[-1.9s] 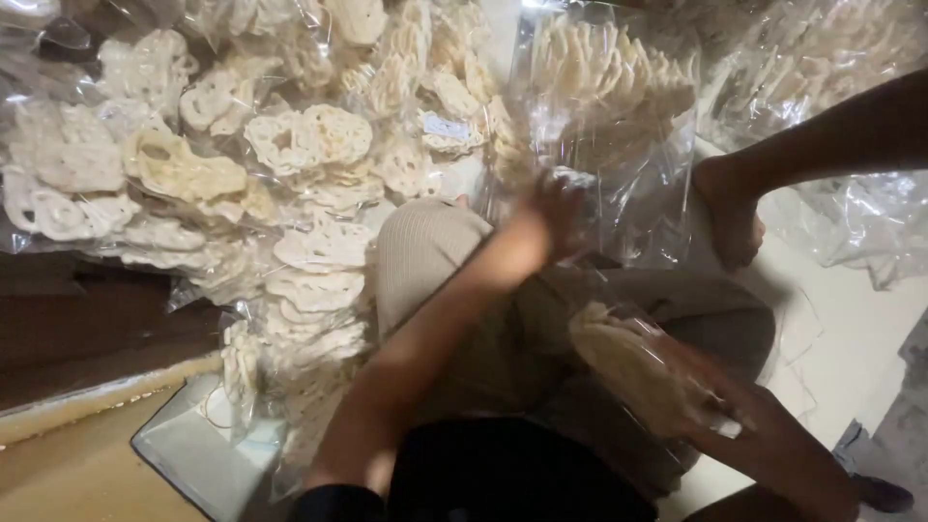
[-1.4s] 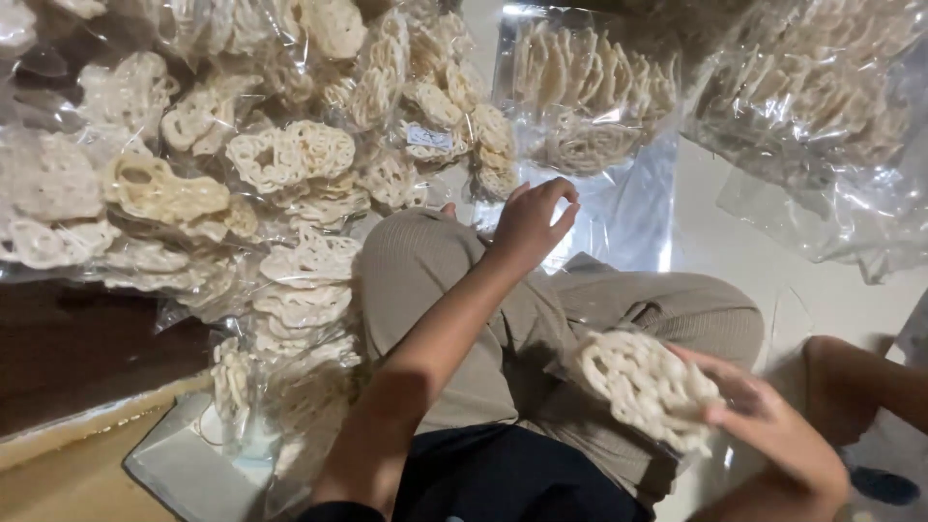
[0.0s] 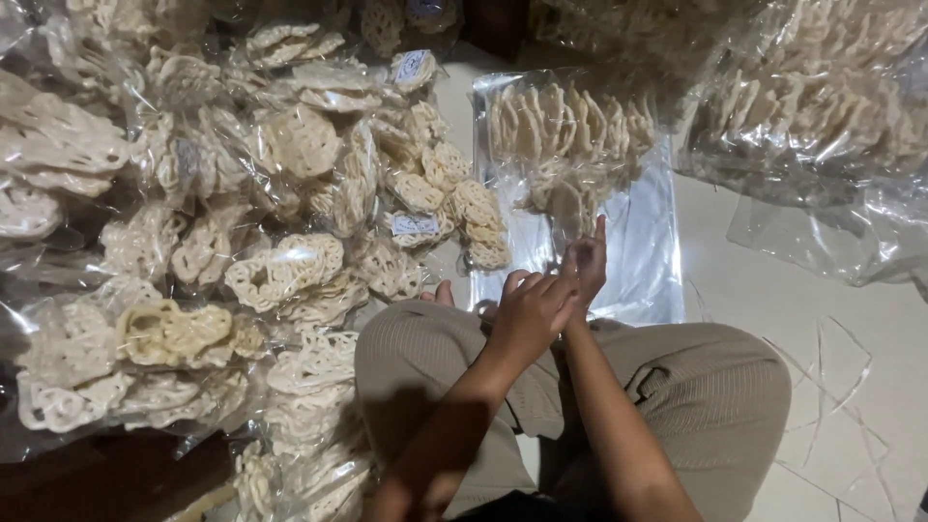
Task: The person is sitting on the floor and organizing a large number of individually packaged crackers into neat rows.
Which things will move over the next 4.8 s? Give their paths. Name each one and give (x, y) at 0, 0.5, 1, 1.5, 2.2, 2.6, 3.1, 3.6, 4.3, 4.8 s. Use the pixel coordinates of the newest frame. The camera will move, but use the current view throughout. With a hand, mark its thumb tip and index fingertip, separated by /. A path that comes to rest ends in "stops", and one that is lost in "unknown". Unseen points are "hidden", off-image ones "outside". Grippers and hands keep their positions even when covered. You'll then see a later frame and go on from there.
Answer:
clear packet of cream crackers: (574, 218) (564, 239) (528, 227) (523, 230) (512, 238) stops
left hand: (575, 298)/(573, 292) (533, 317)/(508, 260) (528, 327)/(518, 286) (533, 331)/(521, 301) (544, 326)/(509, 267) (373, 207)/(295, 186) (286, 194)/(279, 186) (291, 195)/(291, 184) (287, 198)/(289, 186) (252, 197)/(289, 178)
right hand: (572, 248)/(575, 245) (556, 285)/(571, 253) (519, 274)/(535, 241) (529, 278)/(550, 247) (536, 316)/(552, 272) (545, 394)/(547, 356) stops

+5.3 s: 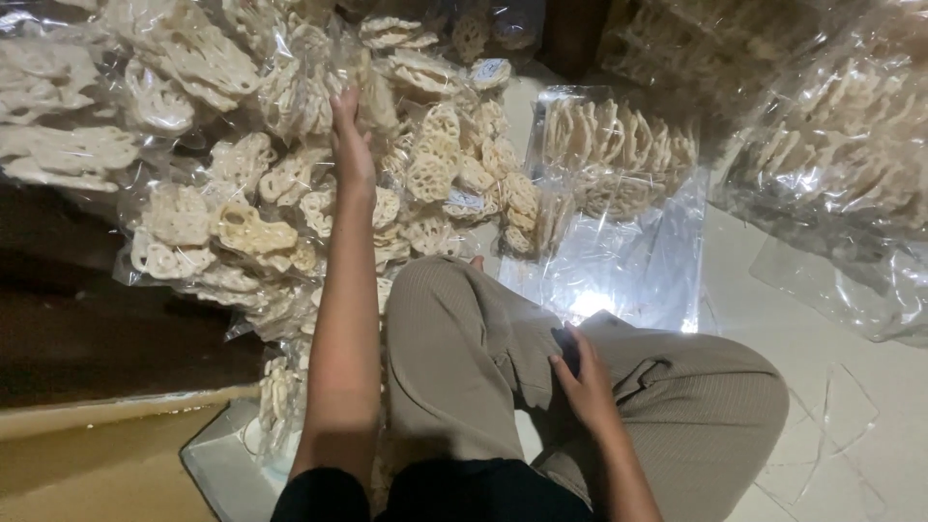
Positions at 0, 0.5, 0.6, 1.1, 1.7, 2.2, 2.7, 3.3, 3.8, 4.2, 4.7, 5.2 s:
clear packet of round yellowish crackers: (370, 96) (515, 83) (568, 137) (619, 259) (578, 287) (573, 293) (584, 243) (561, 245) (560, 254) (561, 256) (575, 275) (572, 276)
left hand: (333, 99)/(355, 84) (369, 94)/(443, 79) (407, 124)/(483, 120) (508, 197)/(558, 212) (549, 231)/(551, 222) (548, 228)/(551, 226) (570, 246)/(563, 232) (560, 219)/(522, 215) (555, 231)/(524, 219) (556, 245)/(535, 220) (578, 277)/(573, 238) (572, 275)/(566, 241)
right hand: (555, 358)/(566, 325) (574, 343)/(585, 311) (584, 324)/(605, 290) (640, 245)/(662, 250) (595, 297)/(614, 271) (596, 298)/(609, 277) (587, 278)/(614, 251) (577, 271)/(614, 237) (564, 280)/(582, 264) (564, 282)/(582, 266) (624, 242)/(622, 215) (610, 244)/(622, 222)

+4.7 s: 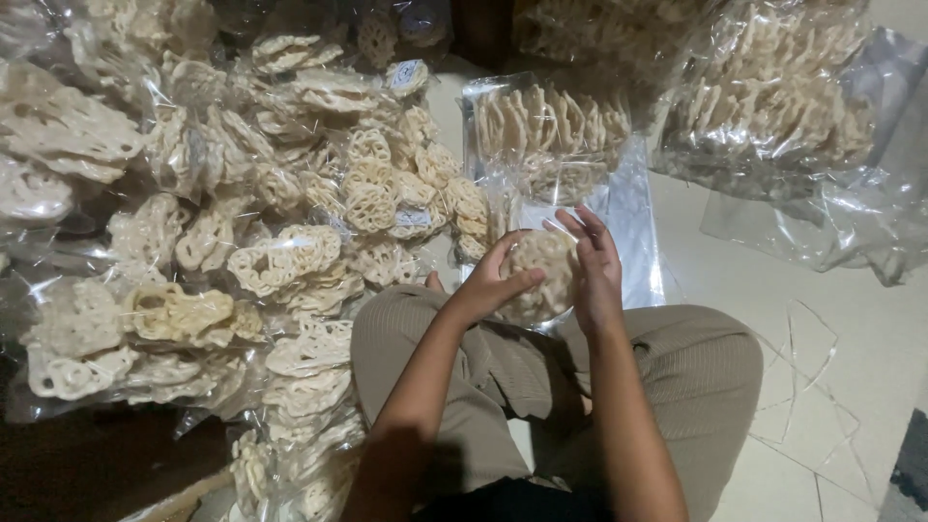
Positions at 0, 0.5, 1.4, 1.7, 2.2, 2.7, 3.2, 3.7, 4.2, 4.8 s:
clear packet of round yellowish crackers: (541, 274) (538, 274) (541, 279) (542, 280) (543, 281) (556, 289) (557, 240) (552, 219) (523, 248) (522, 247)
left hand: (546, 284)/(532, 240) (539, 280)/(525, 243) (555, 282)/(542, 240) (552, 280)/(542, 248) (558, 282)/(545, 248) (561, 295)/(551, 253) (556, 276)/(537, 239) (545, 267)/(543, 233) (511, 240)/(488, 221) (517, 239)/(494, 225)
right hand: (584, 241)/(576, 209) (571, 245)/(577, 216) (582, 245)/(576, 240) (583, 244)/(575, 239) (583, 244)/(576, 239) (602, 255)/(595, 249) (625, 262)/(649, 246) (530, 286)/(578, 238) (554, 282)/(570, 261) (534, 280)/(550, 266)

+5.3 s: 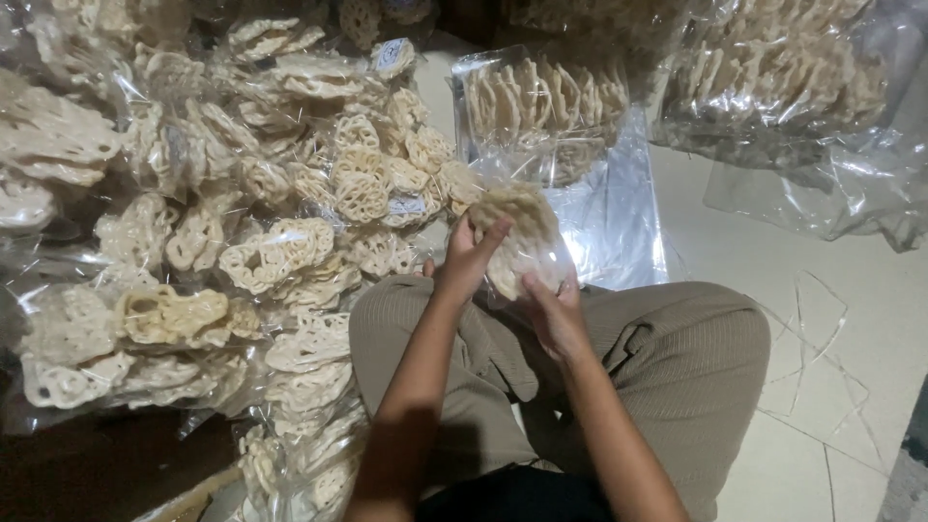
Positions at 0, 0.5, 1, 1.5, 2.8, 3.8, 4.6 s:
clear packet of round yellowish crackers: (518, 238) (645, 220) (629, 312) (606, 270) (521, 183) (520, 200) (520, 200)
clear packet of pale lattice crackers: (54, 125) (54, 125) (54, 125) (54, 125) (54, 125) (54, 125) (34, 128)
left hand: (506, 222)/(491, 209) (540, 293)/(550, 230) (528, 260)/(530, 251) (534, 252)/(528, 251) (555, 252)/(546, 258) (290, 197)/(236, 185) (34, 202)/(87, 180)
right hand: (526, 273)/(550, 253) (642, 252)/(690, 237) (665, 297)/(660, 273) (626, 265)/(636, 261) (512, 251)/(548, 215) (539, 265)/(569, 243) (537, 270)/(557, 248)

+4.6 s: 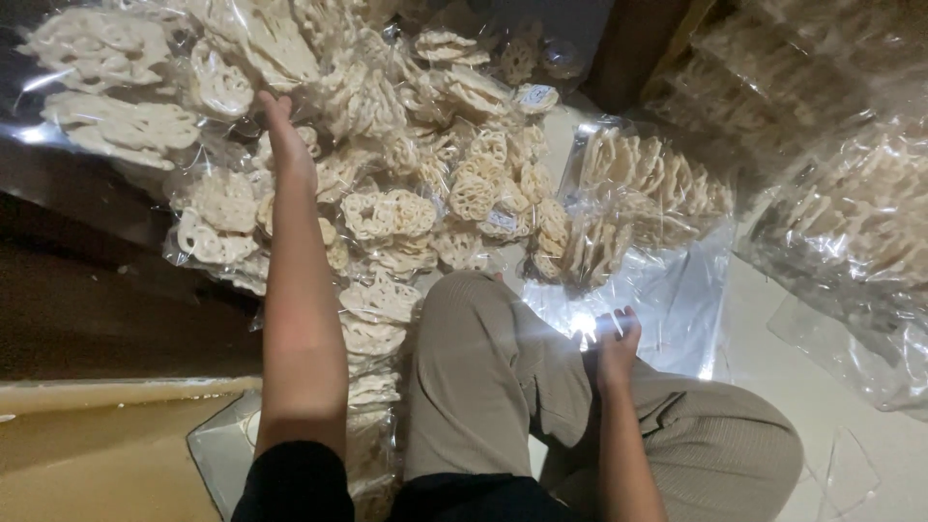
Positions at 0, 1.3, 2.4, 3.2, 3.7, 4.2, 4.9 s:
clear packet of pale lattice crackers: (264, 43) (683, 282) (594, 290) (603, 278) (607, 285) stops
left hand: (260, 95)/(285, 96) (627, 338)/(639, 330) (579, 255)/(576, 251) (590, 276)/(585, 266) (607, 287)/(600, 267) (609, 291)/(603, 272) (609, 296)/(602, 274)
right hand: (603, 316)/(625, 306) (710, 333)/(720, 309) (605, 331)/(642, 301) (620, 331)/(654, 297) (613, 339)/(637, 311) stops

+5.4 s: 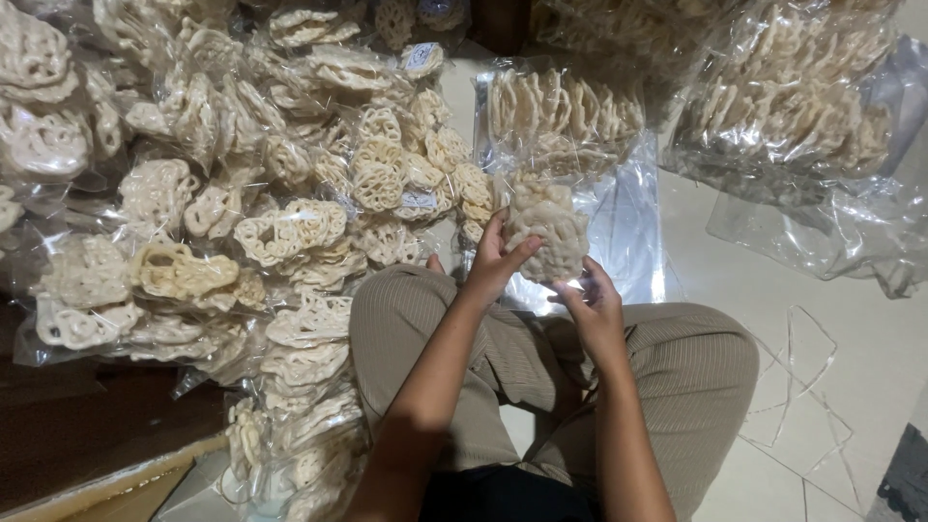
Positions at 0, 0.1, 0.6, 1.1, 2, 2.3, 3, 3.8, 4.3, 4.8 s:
clear packet of pale lattice crackers: (547, 229) (548, 229) (564, 221) (526, 197) (539, 214) (540, 214) (529, 216) (575, 226) (582, 236) (650, 249)
left hand: (537, 242)/(523, 212) (540, 244)/(522, 210) (547, 244)/(517, 211) (535, 236)/(502, 207) (532, 237)/(515, 208) (536, 236)/(518, 205) (522, 228)/(501, 202) (543, 245)/(542, 213) (543, 244)/(561, 224) (542, 285)/(551, 232)
right hand: (557, 283)/(581, 255) (559, 283)/(582, 256) (566, 274)/(593, 248) (525, 284)/(540, 238) (570, 267)/(588, 242) (570, 267)/(589, 242) (552, 272)/(580, 245) (524, 299)/(565, 233) (529, 291)/(592, 232) (636, 281)/(683, 260)

